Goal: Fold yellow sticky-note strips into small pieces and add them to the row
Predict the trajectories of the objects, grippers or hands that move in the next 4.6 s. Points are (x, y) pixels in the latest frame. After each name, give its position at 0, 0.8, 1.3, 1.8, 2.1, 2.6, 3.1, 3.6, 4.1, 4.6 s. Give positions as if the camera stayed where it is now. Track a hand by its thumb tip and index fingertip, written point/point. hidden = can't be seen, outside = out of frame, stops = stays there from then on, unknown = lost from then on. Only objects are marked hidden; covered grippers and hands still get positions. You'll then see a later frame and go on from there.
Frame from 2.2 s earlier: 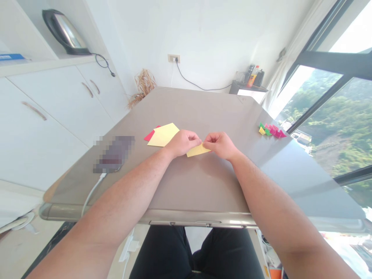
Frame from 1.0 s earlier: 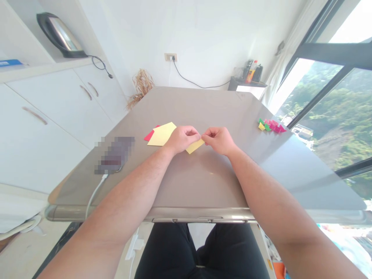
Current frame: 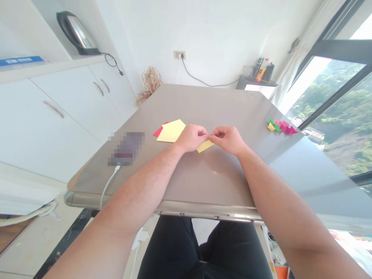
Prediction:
folded yellow paper: (205, 145) (202, 134) (209, 135) (205, 132) (204, 131) (205, 131) stops
left hand: (209, 137)/(207, 140) (204, 128)/(201, 130) (210, 135)/(208, 136) (206, 132)/(204, 133) (209, 135)/(207, 137) (212, 134)/(211, 136) (214, 134)/(211, 135) (213, 134)/(212, 134) (210, 139)/(209, 139) (213, 135)/(213, 135)
right hand: (213, 138)/(214, 141) (220, 131)/(221, 133) (214, 133)/(214, 133) (215, 142)/(207, 138) (212, 142)/(208, 138) (211, 133)/(214, 137) (211, 130)/(215, 131) stops

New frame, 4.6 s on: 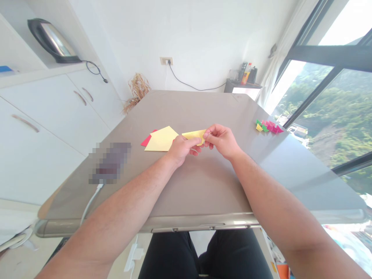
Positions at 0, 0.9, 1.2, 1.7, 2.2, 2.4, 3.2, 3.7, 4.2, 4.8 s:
left hand: (202, 142)/(203, 142) (205, 139)/(205, 139) (204, 140)/(205, 138) (203, 140)/(204, 139) (199, 139)/(202, 137) (200, 139)/(202, 137) (198, 139)/(199, 137) (200, 140)/(201, 136) (199, 137)/(195, 140) (201, 137)/(197, 140)
right hand: (202, 135)/(206, 137) (202, 136)/(206, 125) (202, 136)/(205, 125) (200, 136)/(204, 126) (198, 136)/(207, 139) (198, 135)/(208, 139) (207, 129)/(210, 133) (203, 133)/(208, 138) (204, 134)/(210, 139) (200, 138)/(207, 141)

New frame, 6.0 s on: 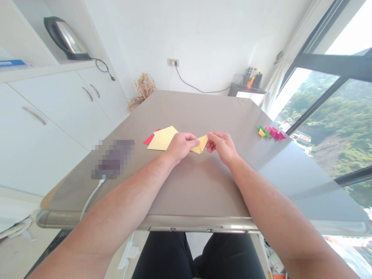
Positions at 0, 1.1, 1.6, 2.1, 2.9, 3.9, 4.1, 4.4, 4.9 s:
left hand: (201, 142)/(198, 144) (199, 140)/(197, 142) (199, 138)/(197, 141) (200, 139)/(198, 142) (201, 145)/(198, 147) (200, 142)/(196, 144) (195, 137)/(194, 141) (197, 135)/(196, 136) (202, 142)/(200, 140)
right hand: (207, 135)/(208, 145) (200, 145)/(205, 150) (203, 150)/(205, 152) (202, 148)/(205, 152) (206, 141)/(208, 144) (200, 146)/(202, 148) (200, 145)/(202, 146) (205, 140)/(203, 136) (204, 140)/(199, 138)

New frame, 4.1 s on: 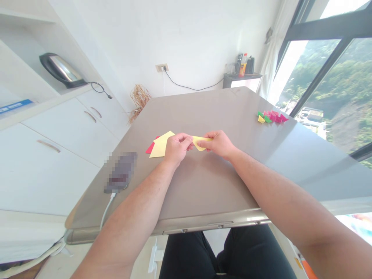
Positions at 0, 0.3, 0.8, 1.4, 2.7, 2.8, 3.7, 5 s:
left hand: (192, 137)/(193, 141) (194, 135)/(194, 137) (200, 141)/(198, 139) (197, 137)/(197, 138) (195, 136)/(197, 135) (195, 136)/(197, 135) (201, 138)/(200, 137) (198, 140)/(199, 140)
right hand: (199, 144)/(201, 145) (203, 138)/(200, 135) (202, 139)/(197, 137) (204, 138)/(197, 136) (198, 141)/(198, 134) (198, 141)/(198, 135) (202, 137)/(198, 136) (204, 141)/(197, 139)

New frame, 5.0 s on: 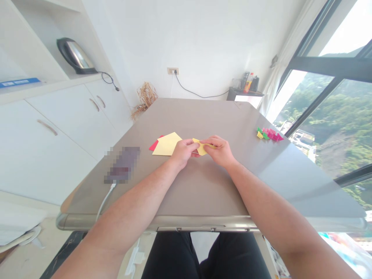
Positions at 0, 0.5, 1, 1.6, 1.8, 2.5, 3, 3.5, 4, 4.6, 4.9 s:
right hand: (206, 147)/(200, 144) (206, 147)/(199, 143) (205, 147)/(198, 146) (204, 144)/(205, 133) (204, 143)/(208, 142) (203, 147)/(207, 146) (202, 147)/(206, 147) (205, 145)/(209, 148) stops

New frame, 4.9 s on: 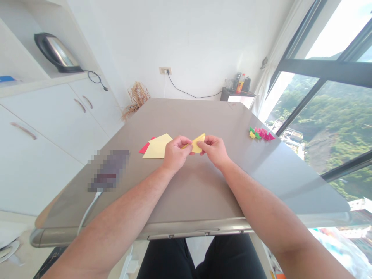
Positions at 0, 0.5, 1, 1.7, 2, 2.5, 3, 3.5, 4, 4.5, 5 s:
right hand: (197, 143)/(204, 148) (199, 144)/(201, 140) (200, 146)/(201, 144) (204, 142)/(202, 140) (202, 143)/(201, 141) (203, 142)/(203, 142) (203, 142)/(204, 143) (200, 146)/(202, 148) (199, 145)/(201, 142) (199, 145)/(200, 147) (197, 144)/(200, 147)

